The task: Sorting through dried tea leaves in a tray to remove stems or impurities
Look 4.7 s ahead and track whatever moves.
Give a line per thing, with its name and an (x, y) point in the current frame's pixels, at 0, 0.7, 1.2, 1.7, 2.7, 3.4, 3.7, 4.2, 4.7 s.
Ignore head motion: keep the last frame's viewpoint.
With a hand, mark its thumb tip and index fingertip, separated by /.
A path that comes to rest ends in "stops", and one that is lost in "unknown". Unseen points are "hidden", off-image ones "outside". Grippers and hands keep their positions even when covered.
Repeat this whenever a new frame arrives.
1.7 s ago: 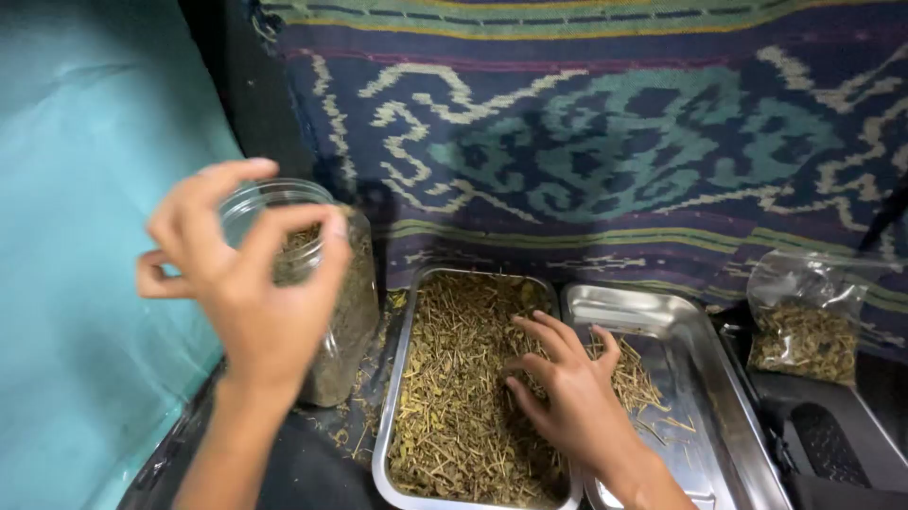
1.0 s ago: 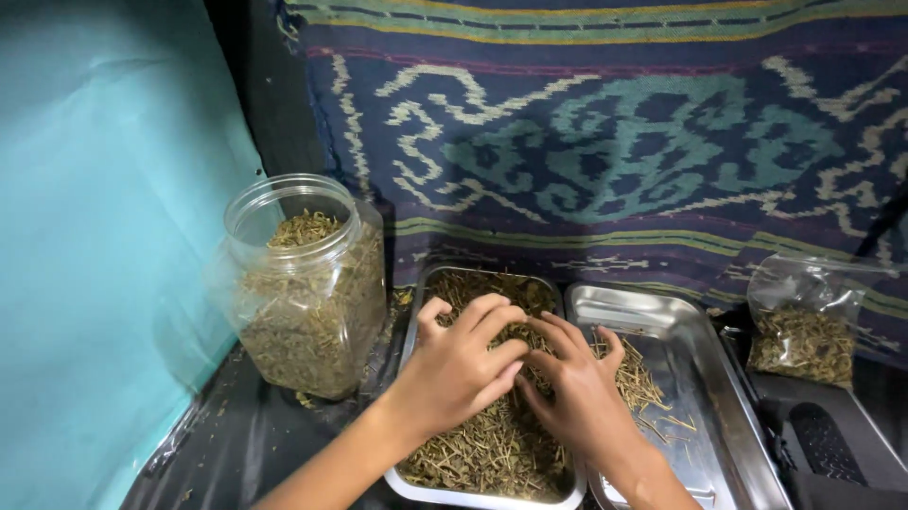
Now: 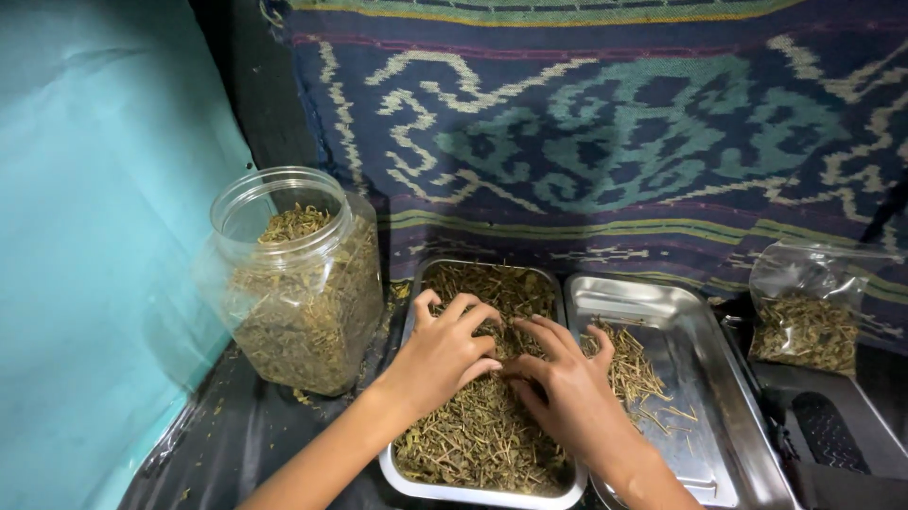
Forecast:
dried tea stem: (502, 370) (537, 357) (651, 332) hidden hidden hidden hidden hidden hidden
left hand: (495, 368)/(485, 355) (495, 355)/(491, 339) (489, 351)/(489, 346) (496, 352)/(494, 349) (315, 190)/(320, 187) (493, 370)/(491, 361) (493, 372)/(490, 361) (500, 381)/(495, 370) (509, 386)/(504, 376)
right hand: (517, 385)/(505, 377) (544, 370)/(536, 365) (658, 343)/(655, 340) (545, 397)/(538, 384) (536, 399)/(532, 383) (541, 394)/(539, 380) (541, 400)/(529, 370) (542, 397)/(542, 396) (543, 396)/(544, 393)

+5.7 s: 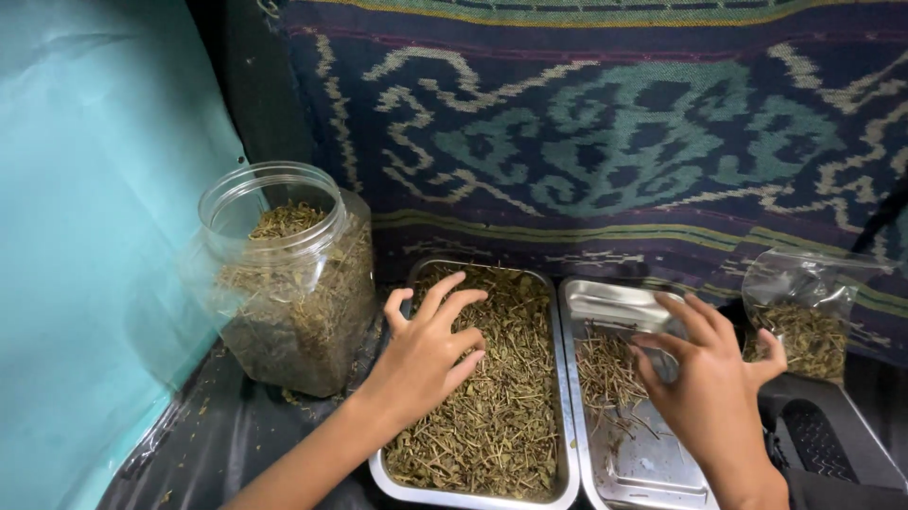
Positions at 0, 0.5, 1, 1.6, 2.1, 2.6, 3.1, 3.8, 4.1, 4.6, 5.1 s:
small dried tea leaf: hidden hidden (508, 379) (493, 341) (288, 190) hidden hidden hidden hidden hidden hidden
dried tea stem: hidden hidden hidden hidden hidden hidden (512, 382) (516, 388) (560, 365) hidden hidden
left hand: (478, 357)/(478, 353) (484, 361)/(480, 359) (499, 386)/(495, 376) (491, 346)/(485, 339) (265, 183)/(270, 206) (380, 220)/(361, 239) (496, 389)/(491, 381) (507, 389)/(502, 386) (497, 368)/(495, 364) (483, 353)/(478, 356) (494, 376)/(484, 375)
right hand: (633, 363)/(632, 350) (534, 391)/(528, 378) (530, 390)/(523, 385) (516, 393)/(517, 388) (519, 393)/(521, 391) (522, 393)/(520, 391) (520, 400)/(511, 382) (520, 397)/(519, 393) (565, 383)/(560, 371) (614, 363)/(617, 346) (531, 398)/(525, 385)

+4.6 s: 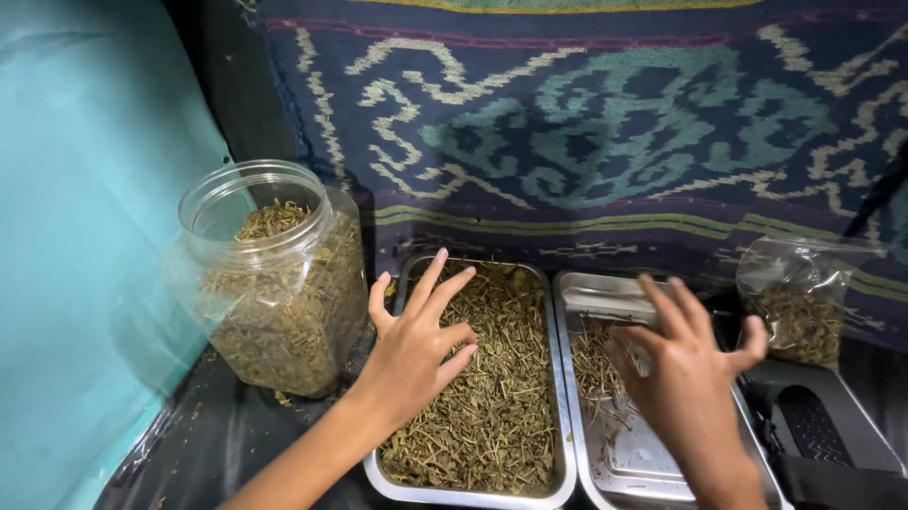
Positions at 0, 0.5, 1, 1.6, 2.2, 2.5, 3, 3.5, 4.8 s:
dried tea stem: hidden hidden hidden (512, 382) (611, 334) hidden hidden hidden hidden
left hand: (473, 350)/(469, 353) (486, 373)/(475, 373) stops
right hand: (606, 356)/(610, 339) (524, 394)/(517, 380) (519, 401)/(508, 395) (517, 385)/(519, 385) (618, 354)/(614, 343) (533, 396)/(528, 384) (520, 389)/(520, 396) (596, 356)/(596, 343) (538, 386)/(541, 387)

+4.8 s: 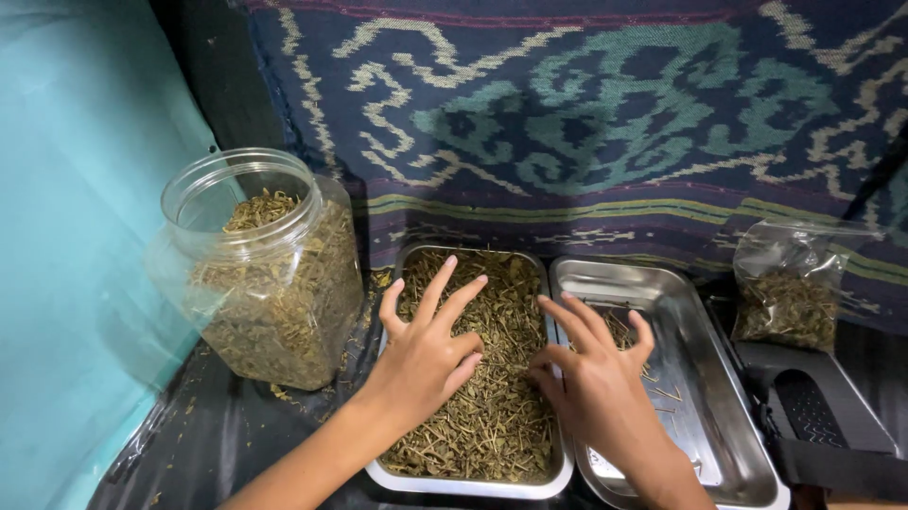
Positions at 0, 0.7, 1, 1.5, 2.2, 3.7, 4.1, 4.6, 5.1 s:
dried tea stem: hidden hidden hidden hidden hidden hidden hidden (506, 383) (546, 356)
left hand: (478, 357)/(470, 362) (476, 361)/(470, 362) (482, 368)/(474, 366) (501, 389)/(491, 384) (496, 384)/(483, 381) (489, 371)/(484, 369) (488, 391)/(484, 384) (494, 389)/(488, 384) (488, 371)/(486, 366)
right hand: (536, 374)/(539, 376) (556, 377)/(552, 362) (525, 390)/(531, 392) (511, 384)/(512, 385) (505, 387)/(510, 386) (527, 378)/(522, 369) (530, 378)/(524, 369) (511, 390)/(512, 386) (551, 374)/(548, 358)

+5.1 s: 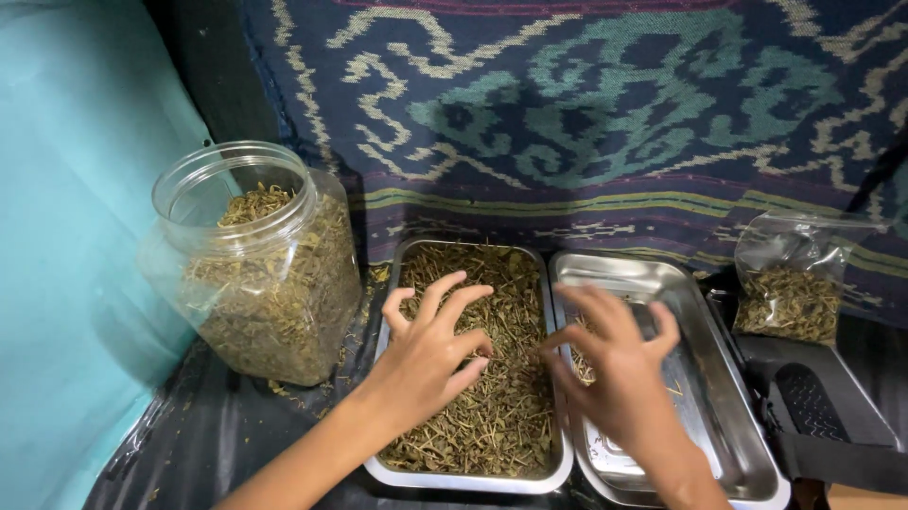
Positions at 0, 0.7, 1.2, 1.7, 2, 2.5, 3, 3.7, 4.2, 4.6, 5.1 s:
left hand: (485, 366)/(483, 360) (483, 385)/(475, 379) (487, 386)/(479, 378) (481, 360)/(479, 357) (478, 358)/(474, 361) (480, 360)/(473, 358) (495, 379)/(489, 366) (499, 368)/(493, 353) (478, 345)/(476, 342) (482, 353)/(476, 352) (481, 350)/(477, 344)
right hand: (549, 367)/(545, 352) (540, 368)/(540, 352) (508, 388)/(504, 380) (612, 331)/(607, 316) (559, 371)/(557, 356) (522, 383)/(529, 384) (519, 373)/(517, 373) (543, 365)/(533, 352) (583, 344)/(584, 321) (514, 388)/(509, 386) (559, 349)/(559, 337)

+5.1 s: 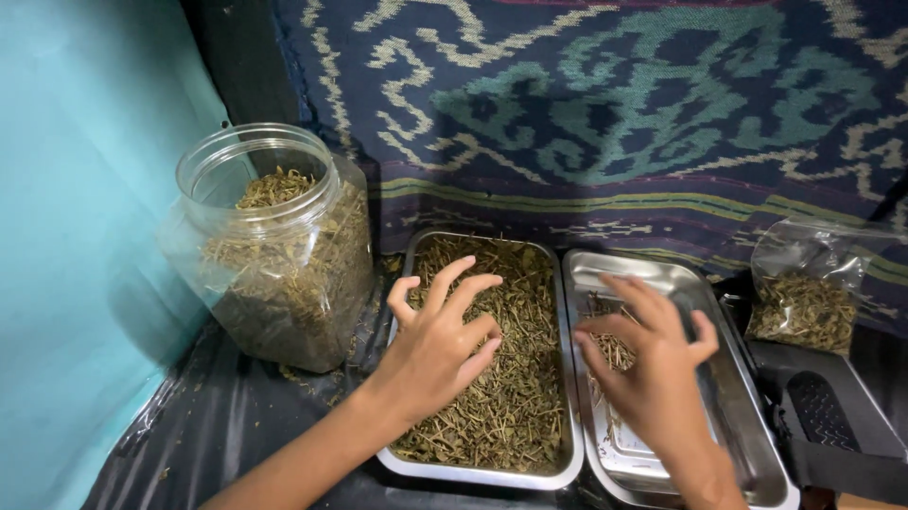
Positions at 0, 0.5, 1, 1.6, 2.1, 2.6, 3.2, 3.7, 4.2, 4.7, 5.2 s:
small dried tea leaf: hidden hidden hidden (527, 375) (524, 369) (487, 296) (270, 138) hidden hidden hidden hidden
small dried tea leaf: hidden hidden hidden hidden hidden hidden hidden hidden hidden (529, 380) (521, 356)
left hand: (497, 344)/(493, 338) (496, 344)/(492, 336) (498, 350)/(492, 344) (516, 392)/(521, 366) (520, 371)/(506, 368) (483, 284)/(479, 290) (250, 138)/(257, 150) (467, 287)/(464, 281) (512, 358)/(505, 357) (522, 390)/(512, 378) (512, 358)/(506, 355)
right hand: (575, 347)/(576, 334) (575, 358)/(576, 343) (525, 395)/(526, 392) (529, 382)/(527, 385) (532, 373)/(525, 375) (535, 372)/(525, 364) (529, 376)/(520, 370) (527, 391)/(525, 387) (533, 404)/(539, 397) (531, 385)/(533, 388) (534, 374)/(526, 369)

